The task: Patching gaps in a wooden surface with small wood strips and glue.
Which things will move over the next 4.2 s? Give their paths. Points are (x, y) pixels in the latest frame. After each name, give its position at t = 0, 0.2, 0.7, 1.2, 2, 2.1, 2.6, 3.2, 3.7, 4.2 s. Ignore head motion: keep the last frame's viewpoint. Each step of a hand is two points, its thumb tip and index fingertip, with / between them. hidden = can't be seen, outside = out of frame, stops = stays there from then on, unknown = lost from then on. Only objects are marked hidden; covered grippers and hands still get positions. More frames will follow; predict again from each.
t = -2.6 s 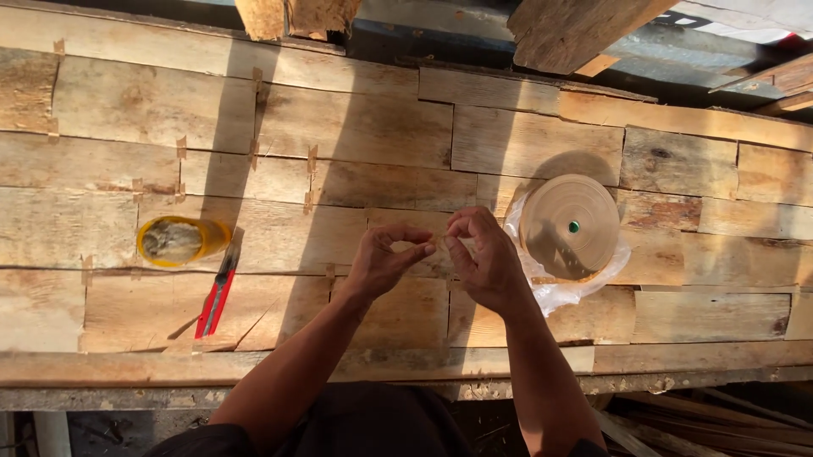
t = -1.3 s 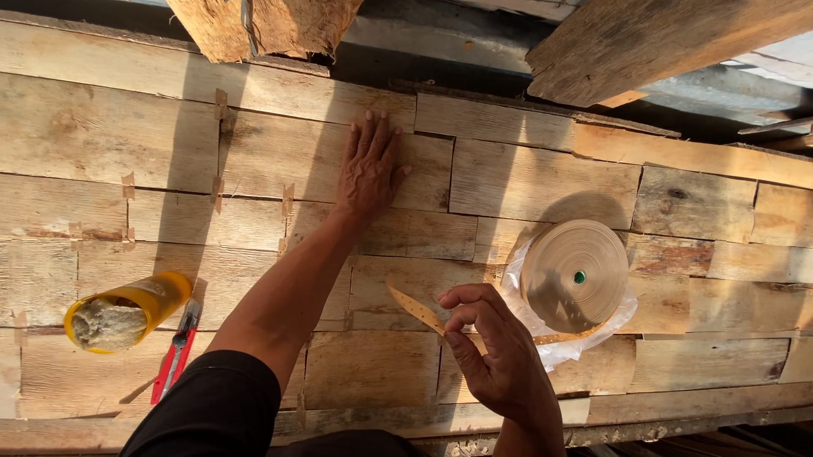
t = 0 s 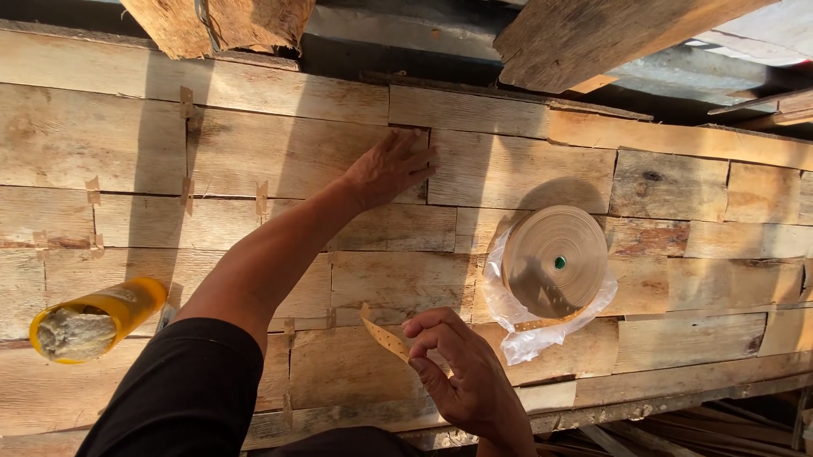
brown paper tape strip: (385, 336) (383, 332) (391, 327) (399, 246) (401, 114) stops
left hand: (407, 175)/(439, 165) (409, 176)/(438, 163) (411, 175)/(424, 166) (401, 166)/(419, 183) (400, 124)/(402, 138) (401, 123)/(400, 139) (403, 128)/(406, 139) (401, 135)/(407, 145) (404, 106)/(406, 149) (396, 133)/(398, 140)
right hand: (411, 359)/(421, 354) (409, 353)/(421, 350) (416, 346)/(423, 343) (429, 249)/(433, 239) (405, 87)/(408, 86) (405, 85)/(406, 87) (404, 90)/(407, 90) (401, 92)/(422, 87) (394, 103)/(425, 97) (391, 104)/(423, 104)

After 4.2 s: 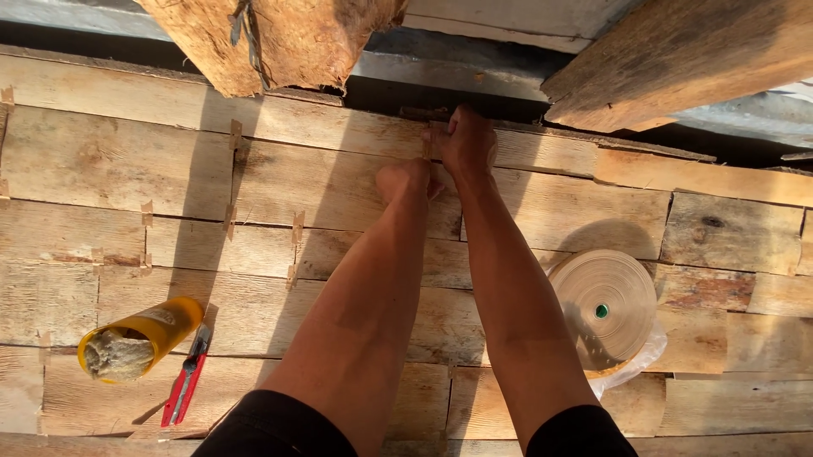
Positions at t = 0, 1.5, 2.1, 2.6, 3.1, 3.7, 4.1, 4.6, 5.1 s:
brown paper tape strip: (426, 146) (426, 141) (425, 145) (375, 179) (302, 217) (348, 266) (359, 288) (386, 392) (417, 287)
left hand: (424, 163)/(425, 170) (425, 154)/(430, 166) (426, 160)/(429, 168) (369, 175)/(371, 174) (289, 217)/(292, 213) (255, 246)/(291, 236) (223, 295)/(273, 268) (245, 361)/(277, 308) (396, 319)/(338, 179)
right hand: (420, 133)/(452, 135) (422, 161)/(446, 134) (420, 163)/(446, 133) (416, 165)/(440, 129) (419, 162)/(438, 133) (386, 273)/(374, 264) (399, 309)/(393, 311) (434, 414)/(433, 413) (437, 293)/(448, 291)

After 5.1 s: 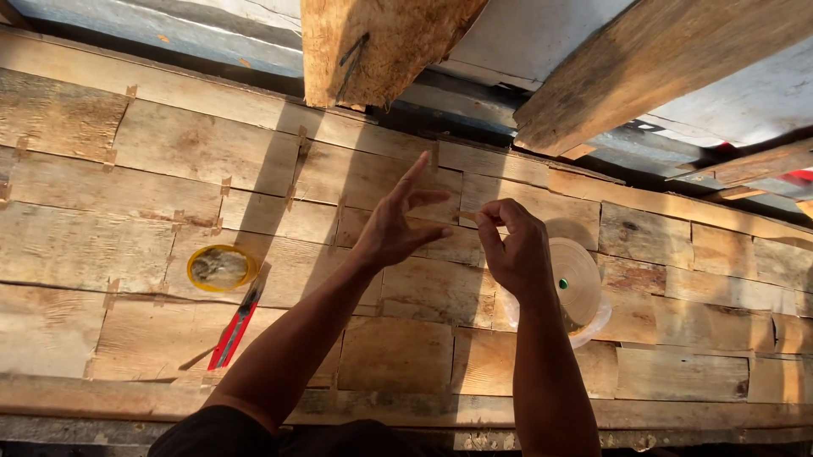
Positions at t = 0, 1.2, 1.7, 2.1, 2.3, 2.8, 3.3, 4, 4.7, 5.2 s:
brown paper tape strip: (465, 216) (436, 139) (434, 140) (433, 141) (429, 138) (417, 130) (403, 119) (388, 235) (346, 298) (372, 327)
left hand: (454, 236)/(420, 149) (434, 128)/(413, 111) (435, 135)/(402, 98) (432, 136)/(398, 98) (432, 125)/(403, 101) (427, 126)/(418, 110) (403, 122)/(392, 104) (381, 242)/(362, 222) (339, 297)/(323, 275) (374, 332)/(365, 296)
right hand: (479, 215)/(484, 218) (437, 129)/(440, 133) (441, 130)/(456, 137) (436, 131)/(456, 135) (435, 128)/(451, 134) (428, 129)/(445, 135) (422, 132)/(456, 132) (442, 135)/(458, 142) (445, 160)/(449, 156) (375, 326)/(371, 321)

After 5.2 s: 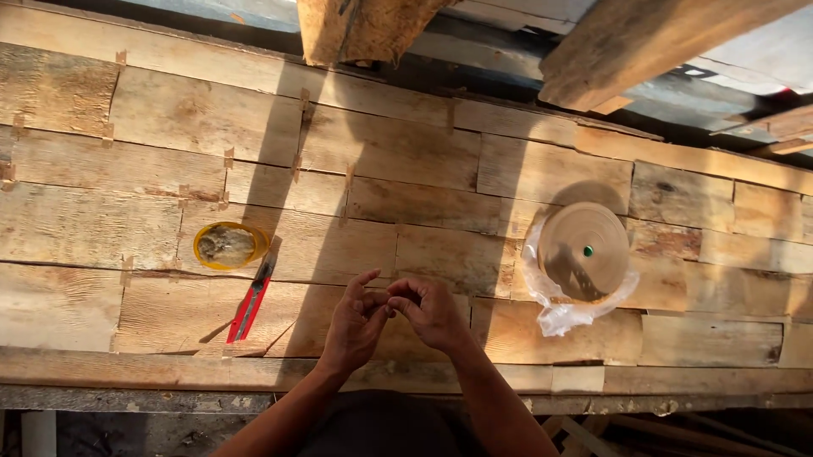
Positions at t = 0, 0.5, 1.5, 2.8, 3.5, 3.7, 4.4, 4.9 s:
brown paper tape strip: (387, 302) (393, 325) (380, 299) (230, 302) (366, 250) (338, 247) (334, 258) (336, 279)
yellow cup with sponge: (230, 245) (230, 245) (230, 245) (224, 240) (318, 247) (310, 254) stops
left hand: (390, 307)/(380, 271) (397, 330)/(382, 291) (326, 313)/(337, 266) (266, 237)/(162, 228) (349, 254)/(279, 217) (353, 261)/(265, 217) (323, 243)/(307, 227) (260, 275)/(267, 242)
right hand: (390, 300)/(386, 296) (397, 321)/(401, 319) (392, 312)/(398, 287) (270, 309)/(278, 294) (390, 265)/(407, 248) (353, 257)/(370, 239) (340, 260)/(355, 246) (359, 280)/(372, 263)

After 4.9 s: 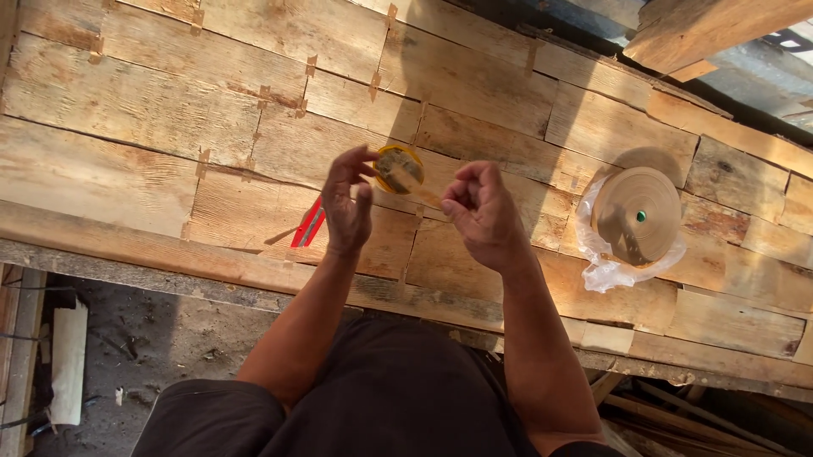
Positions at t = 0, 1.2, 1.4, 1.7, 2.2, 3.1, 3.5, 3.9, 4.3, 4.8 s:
brown paper tape strip: (426, 194) (411, 190) (417, 195) (426, 200) (405, 182) (440, 226) (473, 242) (530, 222) (554, 175) (539, 150)
left hand: (357, 176)/(360, 150) (395, 195)/(373, 186) (407, 207)/(386, 197) (411, 209)/(394, 203) (381, 189)/(362, 187) (437, 238)/(441, 179) (480, 244)/(487, 189) (528, 231)/(523, 222) (556, 172)/(551, 182) (534, 150)/(535, 159)
right hand: (448, 199)/(465, 183) (437, 177)/(445, 159) (445, 173)/(443, 157) (456, 173)/(455, 147) (393, 181)/(427, 161) (445, 239)/(444, 211) (482, 241)/(487, 236) (544, 212)/(547, 214) (558, 166)/(562, 165) (542, 133)/(546, 134)

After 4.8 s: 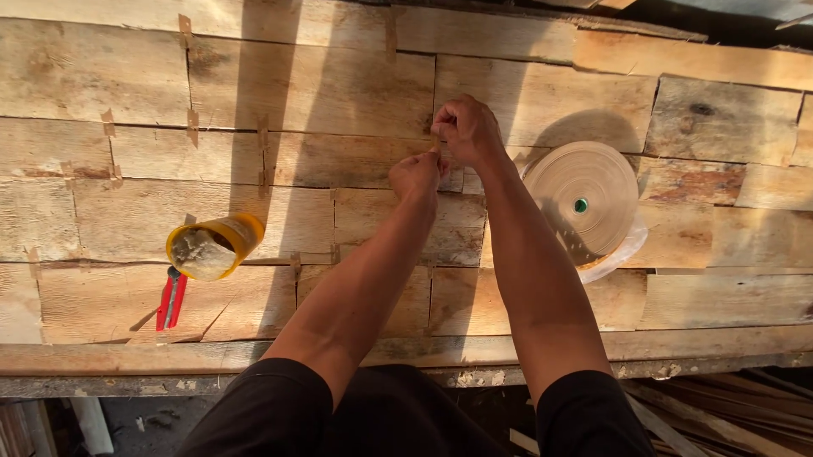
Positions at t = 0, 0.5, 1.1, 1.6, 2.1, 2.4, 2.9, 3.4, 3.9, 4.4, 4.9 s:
brown paper tape strip: (438, 147) (437, 144) (435, 143) (431, 150) (426, 152) (427, 154) (379, 201) (376, 189) (424, 138) (444, 83) (443, 61)
left hand: (436, 146)/(441, 157) (433, 147)/(438, 156) (434, 153)/(437, 162) (431, 152)/(437, 164) (430, 158)/(429, 160) (431, 159)/(435, 162) (384, 211)/(389, 210) (372, 188)/(377, 185) (427, 147)/(429, 149) (447, 84)/(451, 94) (447, 53)/(444, 77)
right hand: (434, 127)/(441, 128) (433, 129)/(440, 129) (434, 126)/(455, 118) (429, 141)/(452, 125) (427, 151)/(447, 123) (426, 152)/(448, 122) (439, 91)/(440, 98) (471, 84)/(445, 95) (426, 134)/(423, 116) (449, 65)/(460, 53) (444, 41)/(454, 21)

